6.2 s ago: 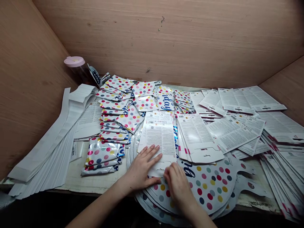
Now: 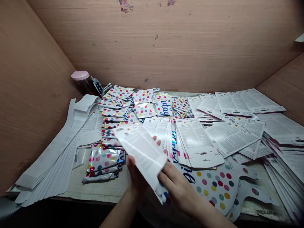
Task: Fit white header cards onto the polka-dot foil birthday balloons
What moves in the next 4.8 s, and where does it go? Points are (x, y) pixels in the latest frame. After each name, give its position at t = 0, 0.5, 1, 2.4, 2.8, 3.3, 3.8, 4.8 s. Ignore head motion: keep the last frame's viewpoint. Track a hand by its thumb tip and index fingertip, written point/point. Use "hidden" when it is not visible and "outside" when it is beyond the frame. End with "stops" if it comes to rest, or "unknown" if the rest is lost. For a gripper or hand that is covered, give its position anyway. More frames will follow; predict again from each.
white printed card sleeve: (142, 155) (161, 154) (160, 159) (160, 160) (160, 160) (162, 166) (163, 167) (229, 137)
white printed card sleeve: (159, 131) (159, 131) (159, 131) (159, 131) (159, 131) (159, 131) (159, 131) (157, 139)
left hand: (130, 157)/(154, 141) (152, 140)/(147, 129) (161, 167)/(167, 155) (160, 166)/(166, 155) (161, 167)/(166, 156) (159, 224)/(162, 201) (154, 189)/(148, 173) (156, 143)/(141, 131)
right hand: (162, 185)/(153, 170) (171, 198)/(163, 191) (174, 170)/(170, 172) (173, 172)/(171, 172) (171, 187)/(171, 193) (172, 220)/(166, 200) (173, 191)/(174, 187) (271, 140)/(290, 135)

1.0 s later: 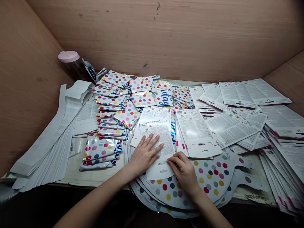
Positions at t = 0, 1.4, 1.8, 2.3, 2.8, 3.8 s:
white printed card sleeve: (158, 149) (158, 150) (158, 150) (160, 155) (161, 156) (232, 128)
white printed card sleeve: (155, 116) (155, 116) (155, 116) (155, 116) (155, 116) (156, 129)
left hand: (159, 156)/(166, 145) (159, 156)/(164, 145) (159, 156)/(164, 145) (156, 207)/(160, 187) (152, 176)/(146, 162) (155, 133)/(140, 121)
right hand: (172, 160)/(168, 161) (171, 161)/(169, 161) (169, 175)/(168, 180) (168, 203)/(163, 186) (170, 178)/(172, 175) (275, 132)/(295, 127)

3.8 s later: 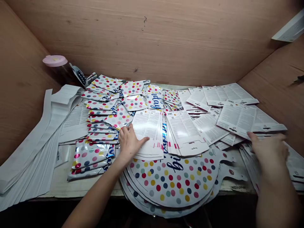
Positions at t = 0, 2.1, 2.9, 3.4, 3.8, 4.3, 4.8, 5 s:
white printed card sleeve: (147, 132) (104, 142) (120, 144) (148, 144) (150, 149) (149, 150) stops
folded polka-dot foil balloon: (172, 99) (167, 98) (154, 156) hidden hidden hidden hidden hidden
left hand: (147, 136)/(132, 124) (67, 149)/(103, 123) (94, 139)/(119, 122) (138, 137)/(142, 130) (147, 159)/(154, 151) (152, 173)/(153, 152) (155, 189)/(154, 158) (151, 184)/(154, 177)
right hand: (247, 128)/(261, 123) (168, 101)/(163, 96) (149, 185)/(139, 159) unknown

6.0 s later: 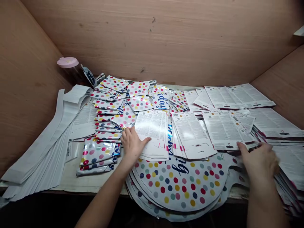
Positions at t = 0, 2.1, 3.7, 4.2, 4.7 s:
white printed card sleeve: (223, 130) (226, 138) stops
white printed card sleeve: (151, 133) (112, 145) (151, 150) (159, 153) (159, 156)
left hand: (148, 136)/(134, 126) (77, 158)/(117, 126) (144, 142)/(151, 136) (156, 177)/(162, 161) (160, 196)/(162, 163)
right hand: (240, 138)/(253, 135) (174, 99)/(174, 95) unknown

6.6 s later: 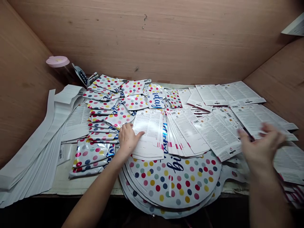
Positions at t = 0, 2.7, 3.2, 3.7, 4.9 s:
white printed card sleeve: (148, 133) (104, 147) (111, 149) (144, 154) (154, 164)
folded polka-dot foil balloon: (173, 99) (151, 163) (151, 167) hidden hidden
left hand: (142, 131)/(133, 125) (78, 155)/(119, 131) (95, 157)/(129, 135) (137, 149)/(147, 143) (154, 209)/(157, 172)
right hand: (230, 133)/(247, 123) (162, 165)/(149, 157) (152, 189)/(136, 168) (146, 183)/(141, 166) (167, 177)/(165, 178)

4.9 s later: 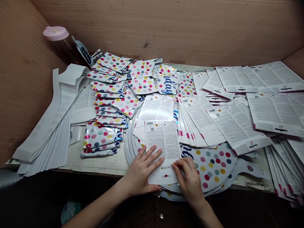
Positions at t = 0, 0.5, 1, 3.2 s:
white printed card sleeve: (162, 151) (161, 150) (162, 150) (265, 110)
white printed card sleeve: (156, 109) (156, 109) (156, 109) (156, 119)
left hand: (161, 192)/(165, 159) (161, 191)/(164, 159) (160, 190)/(163, 157) (142, 115)/(138, 114)
right hand: (175, 165)/(173, 165) (173, 165)/(171, 168) (173, 173)/(175, 174) (261, 121)/(255, 118)

